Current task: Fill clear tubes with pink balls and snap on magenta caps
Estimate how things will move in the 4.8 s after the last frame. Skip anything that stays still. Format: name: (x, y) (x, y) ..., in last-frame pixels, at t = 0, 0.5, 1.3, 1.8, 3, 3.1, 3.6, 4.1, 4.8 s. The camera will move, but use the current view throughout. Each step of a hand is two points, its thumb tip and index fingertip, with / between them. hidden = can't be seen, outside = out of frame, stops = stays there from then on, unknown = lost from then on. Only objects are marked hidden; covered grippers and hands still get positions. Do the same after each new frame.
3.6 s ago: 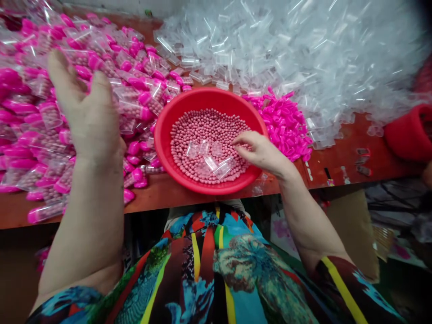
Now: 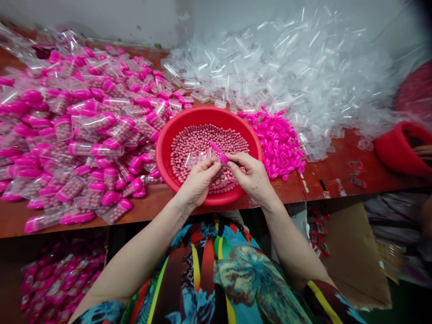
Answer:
clear plastic tube: hidden hidden hidden hidden (212, 156) (211, 156) (224, 148) (226, 153) (229, 161)
left hand: (227, 163)/(226, 162) (228, 166)/(227, 167) (222, 160)/(221, 163) (232, 167)/(225, 159) (163, 114)/(161, 115) (198, 140)/(197, 141) (231, 154)/(229, 145) (227, 164)/(230, 166) (229, 161)/(235, 156)
right hand: (229, 164)/(223, 159) (231, 172)/(221, 168) (209, 182)/(219, 149) (219, 176)/(223, 152) (213, 161)/(212, 157) (209, 161)/(208, 156) (226, 151)/(223, 149) (279, 166)/(276, 166) (261, 174)/(262, 170)

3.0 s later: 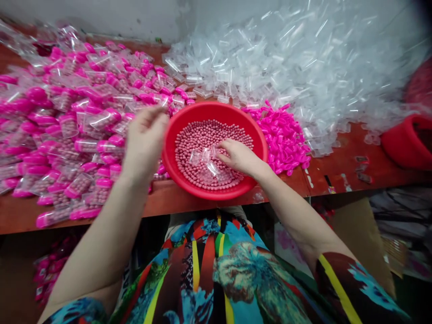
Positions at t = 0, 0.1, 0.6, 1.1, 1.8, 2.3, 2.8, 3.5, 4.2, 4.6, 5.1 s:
clear plastic tube: (215, 151) (215, 152) (228, 142) (230, 147) (234, 156) (229, 149) (237, 149) (216, 153) (232, 143) (232, 148) (223, 163)
magenta cap: hidden hidden hidden hidden (271, 168) (258, 141) (264, 142) (229, 151) (248, 153) (255, 135) (227, 147)
left hand: (167, 107)/(165, 109) (203, 134)/(202, 135) (236, 148)/(233, 139) (231, 159)/(233, 162) (234, 155)/(240, 150) (228, 153)/(228, 154) (239, 154)/(238, 149) (218, 152)/(217, 149) (243, 137)/(239, 137) (235, 150)/(231, 146) (227, 163)/(224, 159)
right hand: (216, 156)/(215, 152) (213, 157)/(212, 152) (231, 146)/(228, 143) (284, 161)/(281, 161) (265, 168)/(266, 165) (261, 150)/(265, 146) (268, 151)/(273, 147) (235, 142)/(232, 145) (259, 151)/(254, 148) (260, 144)/(259, 137) (236, 152)/(231, 148)

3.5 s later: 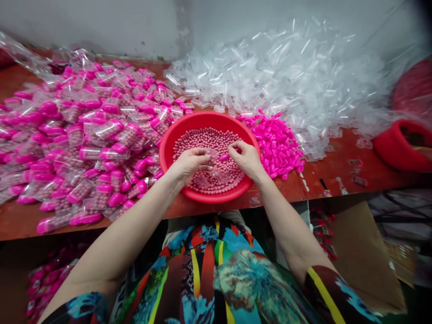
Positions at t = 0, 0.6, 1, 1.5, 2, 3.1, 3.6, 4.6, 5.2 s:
clear plastic tube: (211, 158) (228, 149) (226, 153) (218, 167) (216, 166) (207, 168) (208, 169) (218, 171) (200, 156)
magenta cap: (225, 157) (241, 158) (246, 141) (220, 152) (224, 150) (209, 155) (215, 156) (221, 160) (203, 147)
left hand: (214, 157)/(213, 155) (238, 143)/(235, 143) (229, 155)/(225, 152) (221, 167)/(218, 163) (220, 165)/(219, 161) (214, 158)/(211, 156) (216, 160)/(215, 162) (225, 164)/(227, 171) (202, 147)/(204, 155)
right hand: (230, 148)/(227, 151) (251, 156)/(248, 153) (251, 149)/(251, 143) (229, 157)/(225, 153) (232, 156)/(226, 152) (216, 163)/(208, 157) (218, 146)/(208, 142) (216, 173)/(219, 158) (209, 172)/(211, 145)

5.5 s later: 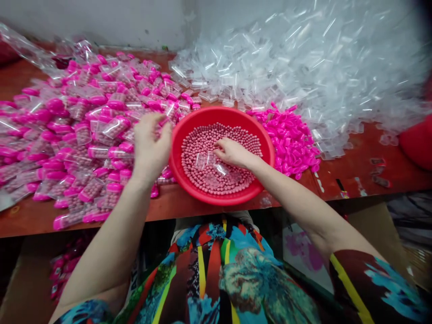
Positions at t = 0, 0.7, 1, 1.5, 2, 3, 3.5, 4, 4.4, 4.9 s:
clear plastic tube: (211, 158) (224, 156) (231, 155) (243, 153) (229, 168) (230, 173) (230, 171) (225, 166) (224, 169) (224, 171)
magenta cap: hidden hidden hidden (279, 170) (259, 146) (235, 159) (232, 158) (229, 153) (226, 155) (227, 158)
left hand: (169, 124)/(168, 116) (219, 148)/(219, 150) (236, 160)/(240, 159) (250, 159)/(250, 157) (232, 167)/(237, 164) (235, 167)/(235, 173) (236, 165)/(235, 170) (234, 162)/(235, 163) stops
right hand: (215, 150)/(214, 151) (269, 130)/(266, 127) (297, 165)/(293, 164) (274, 169)/(274, 170) (270, 153)/(270, 151) (244, 163)/(242, 164) (241, 163)/(239, 165) (237, 156)/(232, 154) (236, 159)/(229, 157) (236, 158)/(229, 159)

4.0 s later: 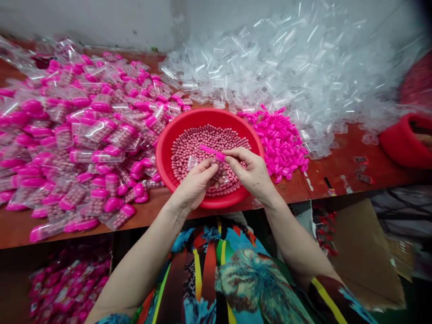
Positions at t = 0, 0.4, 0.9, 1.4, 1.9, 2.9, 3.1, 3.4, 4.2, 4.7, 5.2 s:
clear plastic tube: (215, 169) (214, 172) (214, 174) (214, 172) (214, 169) (209, 162) hidden hidden hidden hidden hidden
magenta cap: (218, 156) (216, 157) (216, 160) (220, 159) (219, 159) (211, 150) hidden hidden hidden hidden hidden
clear plastic tube: (192, 163) (192, 163) (192, 163) (192, 163) (192, 163) (192, 163) (192, 163) (194, 164) (224, 146) (244, 156) (231, 165)
left hand: (223, 165)/(224, 165) (223, 164)/(223, 165) (225, 165)/(224, 165) (220, 162)/(221, 168) (225, 166)/(219, 158) (207, 146)/(211, 154) (138, 100)/(138, 93) (189, 141)/(192, 140) (222, 155)/(223, 150) (247, 164)/(245, 162) (232, 160)/(239, 160)
right hand: (227, 159)/(221, 156) (226, 161)/(219, 160) (225, 161)/(218, 161) (212, 180)/(216, 154) (215, 174)/(216, 152) (210, 171)/(221, 142) (219, 157)/(217, 148) (194, 167)/(194, 164) (273, 139)/(269, 140) (269, 171)/(263, 163) (270, 156)/(274, 154)

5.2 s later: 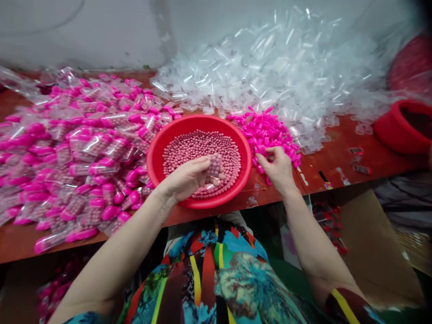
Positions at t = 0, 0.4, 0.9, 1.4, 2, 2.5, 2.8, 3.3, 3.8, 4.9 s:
clear plastic tube: (215, 167) (197, 175) (193, 174) (196, 178) (196, 175) (194, 169) (189, 171) (188, 174) (198, 175) (193, 170)
magenta cap: (269, 157) (208, 156) (209, 159) (208, 166) (208, 161) (204, 158) (199, 159) (200, 162) (211, 170) (201, 160)
left hand: (213, 162)/(221, 161) (200, 164)/(207, 170) (200, 164)/(204, 170) (202, 167)/(204, 173) (201, 165)/(206, 171) (202, 169)/(206, 165) (203, 166)/(206, 166) (203, 165)/(207, 168) (213, 170)/(215, 175) (205, 165)/(209, 162)
right hand: (256, 155)/(260, 153) (212, 161)/(206, 153) (215, 163)/(207, 156) (218, 167)/(207, 164) (217, 164)/(207, 160) (210, 160)/(205, 156) (206, 162)/(201, 158) (208, 167)/(201, 166) (221, 134)/(195, 133) (201, 175)/(199, 155)

